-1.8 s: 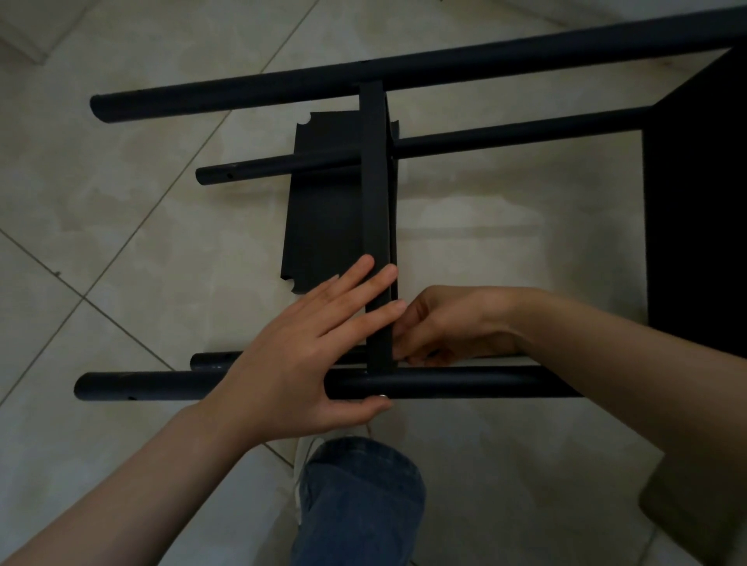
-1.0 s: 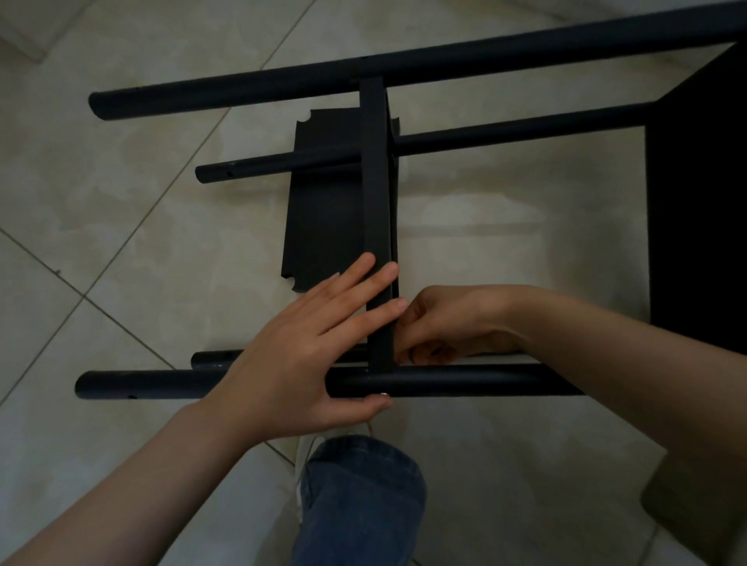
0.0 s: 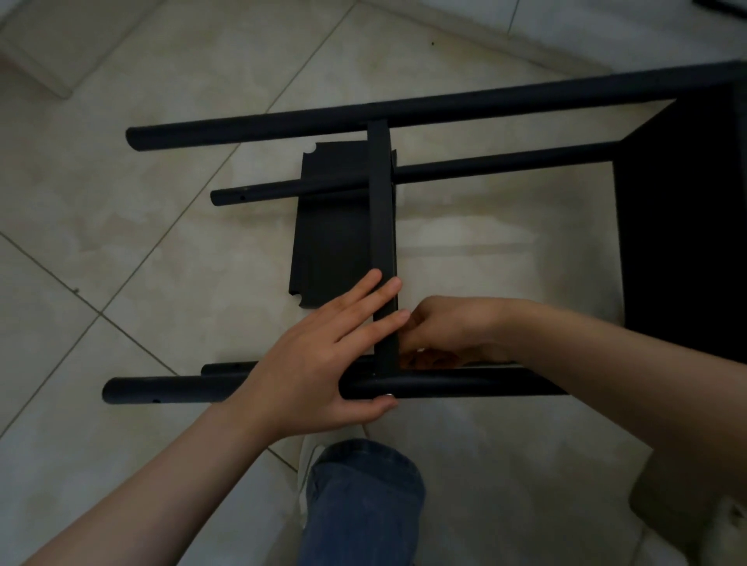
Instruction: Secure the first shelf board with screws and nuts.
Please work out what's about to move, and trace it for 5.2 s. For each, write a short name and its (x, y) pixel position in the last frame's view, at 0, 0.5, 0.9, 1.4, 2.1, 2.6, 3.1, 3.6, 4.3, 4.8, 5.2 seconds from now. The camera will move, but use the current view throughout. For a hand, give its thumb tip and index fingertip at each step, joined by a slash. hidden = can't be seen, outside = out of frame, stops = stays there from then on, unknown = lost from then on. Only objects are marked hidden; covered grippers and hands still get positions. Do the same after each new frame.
black metal shelf rack: (384, 245) (384, 244) (382, 252) (383, 256) (396, 217) (498, 74) hidden hidden hidden hidden hidden
left hand: (397, 392)/(404, 306) (398, 382)/(398, 314) (331, 386)/(341, 350) (275, 375)/(294, 374) (265, 285)/(280, 273) outside unknown
right hand: (387, 357)/(390, 364) (417, 379)/(402, 360) (421, 378)/(413, 357) (450, 369)/(424, 358) (471, 299)/(451, 292) (570, 256)/(546, 221) outside unknown

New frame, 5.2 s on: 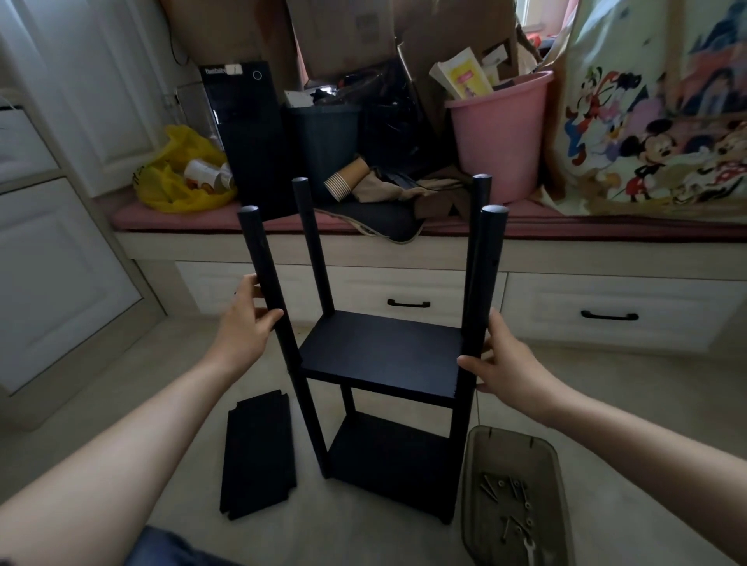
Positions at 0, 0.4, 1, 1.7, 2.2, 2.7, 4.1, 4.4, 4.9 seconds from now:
silver screw: hidden hidden hidden hidden hidden hidden (486, 472) (484, 447) (468, 440)
left hand: (279, 309)/(273, 280) (276, 313)/(266, 292) (432, 408)/(426, 426) (444, 408)/(449, 414) (447, 406)/(455, 405) (440, 411)/(456, 412) (441, 413)/(448, 412) (440, 413)/(453, 414) (440, 411)/(456, 414)
right hand: (459, 356)/(462, 318) (444, 372)/(448, 339) (448, 380)/(448, 361) (447, 380)/(446, 357) (484, 414)/(483, 403) (511, 523)/(515, 519) (486, 471)/(493, 471) (481, 456)/(489, 450) (468, 452)/(475, 445)

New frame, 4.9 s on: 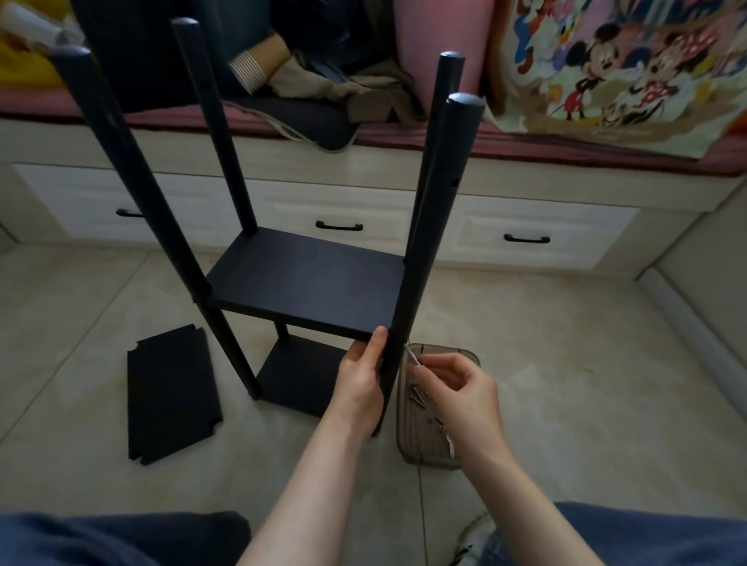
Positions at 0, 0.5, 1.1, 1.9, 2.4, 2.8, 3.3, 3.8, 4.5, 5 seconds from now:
silver screw: (412, 355) (408, 351) (404, 347) (404, 345) (404, 343) (403, 342) (405, 343) (402, 345) hidden hidden
right hand: (412, 366)/(419, 359) (408, 361)/(413, 353) (407, 355)/(409, 346) (404, 350)/(405, 346) (402, 348)/(404, 345) (404, 345)/(404, 342) (404, 348)/(409, 327) (402, 347)/(391, 313) (402, 347)/(390, 323) (406, 348)/(395, 327)

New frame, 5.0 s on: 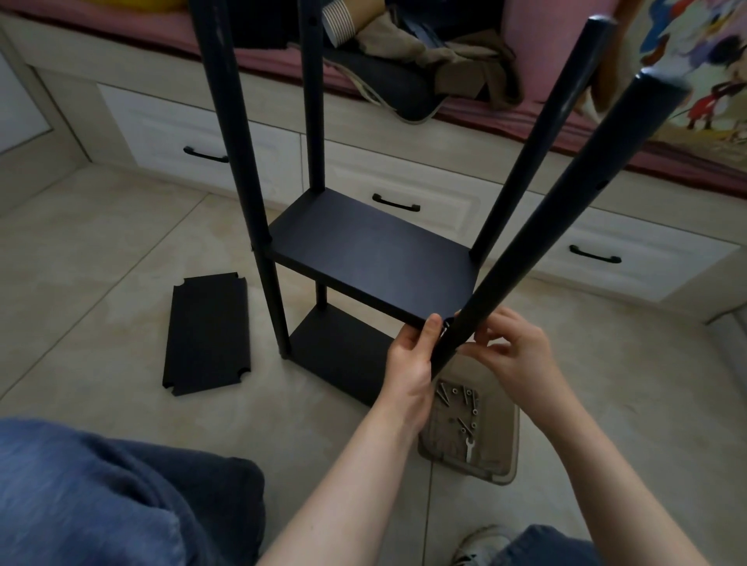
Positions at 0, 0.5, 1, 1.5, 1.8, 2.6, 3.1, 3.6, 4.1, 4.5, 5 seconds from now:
black metal shelf rack: (371, 254) (371, 256) (370, 255) (370, 256) (371, 255) (372, 257) (377, 253) (381, 252) (385, 254) (395, 260) (407, 262)
left hand: (438, 320)/(445, 318) (437, 321)/(443, 319) (437, 319)/(443, 315) (438, 319)/(445, 318) (439, 321)/(447, 316) (442, 321)/(443, 316) (467, 352)/(448, 315) (462, 340)/(458, 305) (470, 344)/(469, 296) (466, 344)/(455, 312) (458, 342)/(456, 310)
right hand: (460, 348)/(453, 324) (463, 348)/(463, 332) (461, 346)/(463, 328) (457, 347)/(457, 334) (462, 347)/(462, 329) (456, 342)/(452, 310) (457, 338)/(455, 307) (478, 307)/(457, 311) (462, 303)/(445, 312) (472, 360)/(463, 363) (437, 393)/(439, 388)

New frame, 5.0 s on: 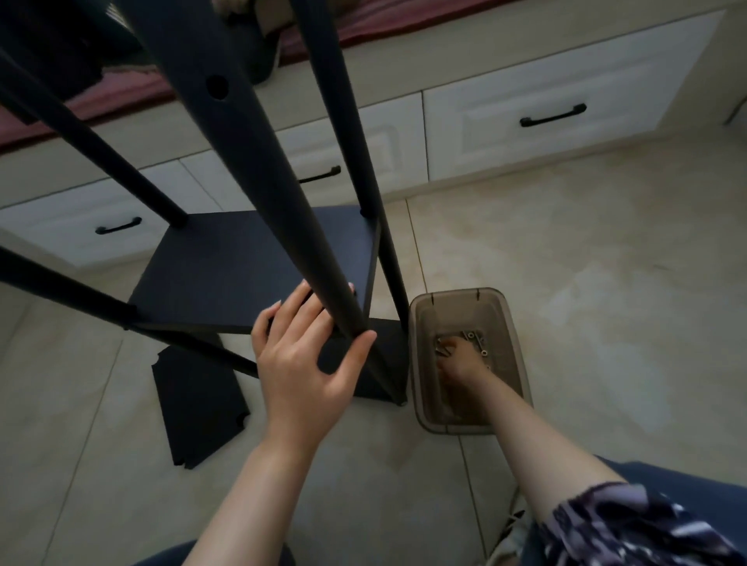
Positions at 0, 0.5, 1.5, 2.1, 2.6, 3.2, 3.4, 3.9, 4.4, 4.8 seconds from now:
black metal shelf rack: (257, 271) (262, 269) (243, 278) (245, 275) (269, 271) (272, 271) (261, 275) (239, 280) (157, 258) (58, 267)
left hand: (364, 328)/(351, 291) (368, 327)/(351, 291) (368, 332)/(351, 285) (370, 335)/(354, 286) (372, 327)/(352, 284) (373, 327)/(351, 281) (379, 329)/(357, 284) (374, 325)/(363, 294) (261, 270)/(238, 238) (110, 253)/(85, 239)
right hand: (430, 356)/(434, 347) (437, 365)/(437, 362) (409, 332)/(401, 324) (443, 381)/(444, 383) (453, 343)/(455, 339) (461, 343)/(460, 346) (442, 336)/(444, 339) (378, 312)/(373, 319) (291, 270)/(291, 284) (179, 241)/(189, 258)

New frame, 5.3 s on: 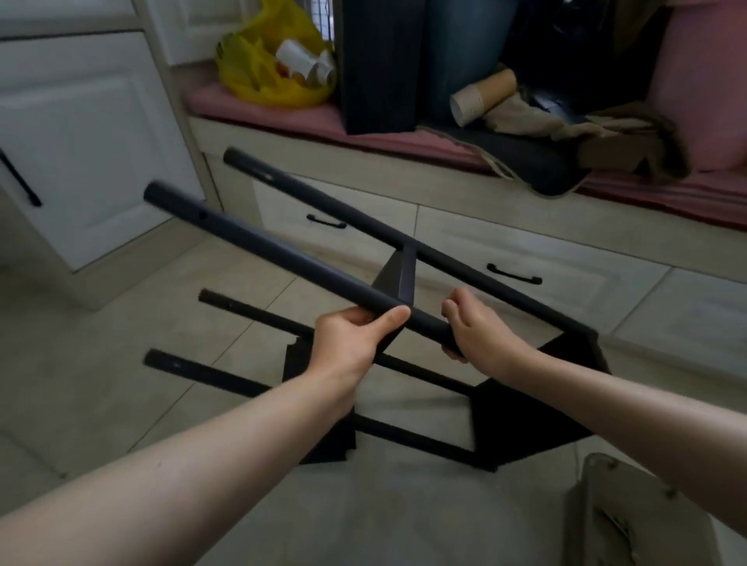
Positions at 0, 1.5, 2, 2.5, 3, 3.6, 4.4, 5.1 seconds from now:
black metal shelf rack: (385, 309) (363, 399) (366, 413) (365, 424) (359, 420) stops
small silver nut: hidden (425, 420) (425, 442) hidden hidden hidden hidden hidden
left hand: (407, 307)/(399, 311) (362, 465)/(350, 464) (358, 489)/(334, 462) (363, 505)/(371, 424) (364, 506)/(374, 426) stops
right hand: (442, 297)/(439, 315) (409, 419)/(414, 424) (410, 442)/(411, 445) (389, 463)/(401, 473) (352, 466)/(355, 469) (354, 461)/(355, 467) (351, 471)/(357, 475) (350, 470)/(353, 478)

